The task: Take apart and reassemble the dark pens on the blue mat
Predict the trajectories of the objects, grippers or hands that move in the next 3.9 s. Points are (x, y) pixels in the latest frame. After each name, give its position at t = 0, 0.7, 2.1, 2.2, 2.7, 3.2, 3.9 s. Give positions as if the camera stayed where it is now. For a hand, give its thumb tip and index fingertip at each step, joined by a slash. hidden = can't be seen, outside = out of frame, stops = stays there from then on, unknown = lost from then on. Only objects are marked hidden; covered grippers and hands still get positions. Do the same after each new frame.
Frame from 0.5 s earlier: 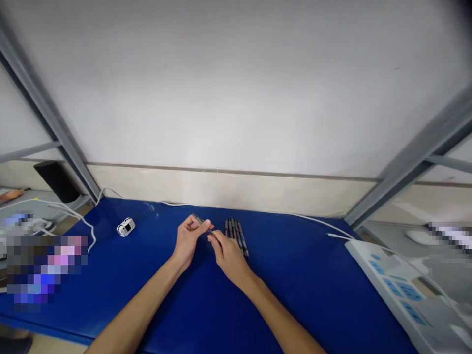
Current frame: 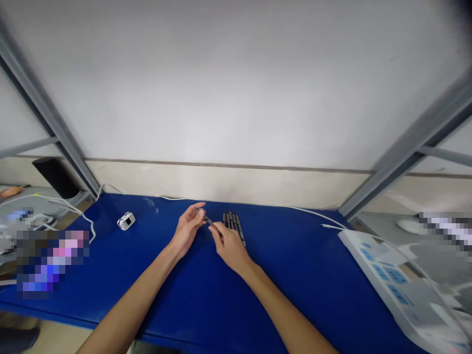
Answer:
dark gray pen: (209, 220) (208, 221) (195, 208) (195, 208) (195, 208) (194, 207) (213, 221)
left hand: (204, 212)/(204, 204) (204, 212)/(199, 219) (195, 206)/(195, 205) (194, 206)/(195, 205) (195, 206)/(195, 203) (192, 205)/(192, 202) (211, 220)/(213, 216)
right hand: (212, 228)/(211, 234) (215, 227)/(215, 226) (221, 224)/(212, 215) (223, 224)/(212, 214) (220, 224)/(214, 214) (221, 222)/(218, 221) (218, 225)/(218, 228)

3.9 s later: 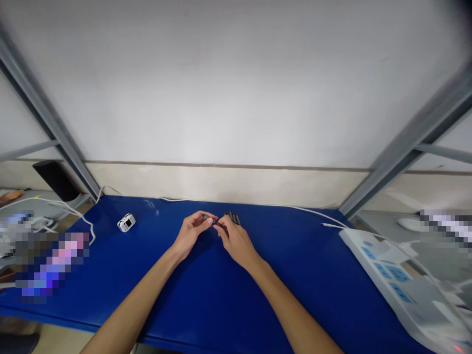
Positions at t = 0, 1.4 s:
left hand: (212, 220)/(213, 216) (208, 217)/(207, 205)

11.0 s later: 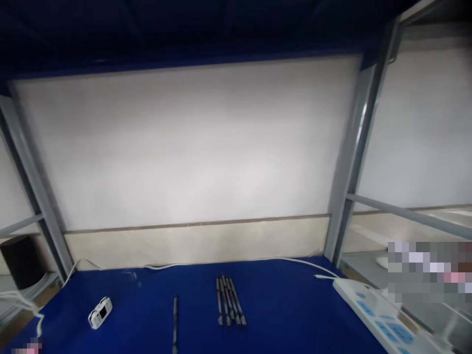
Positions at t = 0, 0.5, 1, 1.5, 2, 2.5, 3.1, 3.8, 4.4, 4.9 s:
dark gray pen with red refill: (219, 300) (219, 300) (221, 288) (223, 287) (230, 280) (225, 282) (219, 285) (219, 286) (219, 285) (207, 279)

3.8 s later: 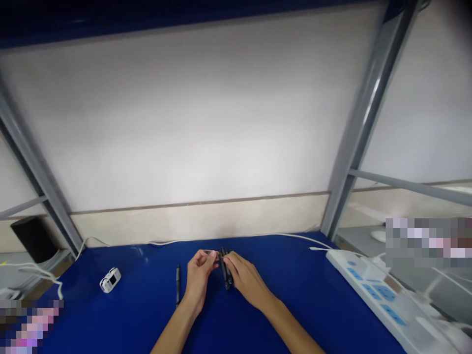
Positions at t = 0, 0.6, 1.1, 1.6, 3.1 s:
dark gray pen with red refill: (218, 256) (218, 255) (207, 250) (206, 249) (219, 256)
left hand: (215, 253)/(213, 258) (212, 250)/(208, 257) (198, 244)/(200, 244) (196, 243)/(198, 242) (218, 255)/(213, 244)
right hand: (227, 259)/(225, 264) (227, 260)/(227, 263) (232, 261)/(220, 253) (229, 258)/(224, 250) (226, 260)/(224, 264)

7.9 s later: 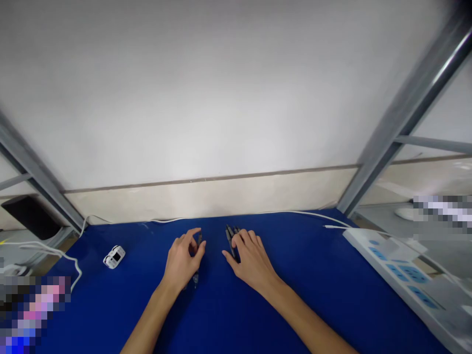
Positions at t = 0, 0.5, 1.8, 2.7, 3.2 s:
dark gray pen: (230, 243) (238, 232) (218, 244) (217, 244) (213, 245)
left hand: (203, 241)/(202, 229) (195, 248)/(199, 237) (209, 241)/(213, 229) (209, 244)/(206, 228) (211, 243)/(212, 241)
right hand: (227, 249)/(233, 249) (240, 237)/(239, 239) (227, 252)/(222, 251) stops

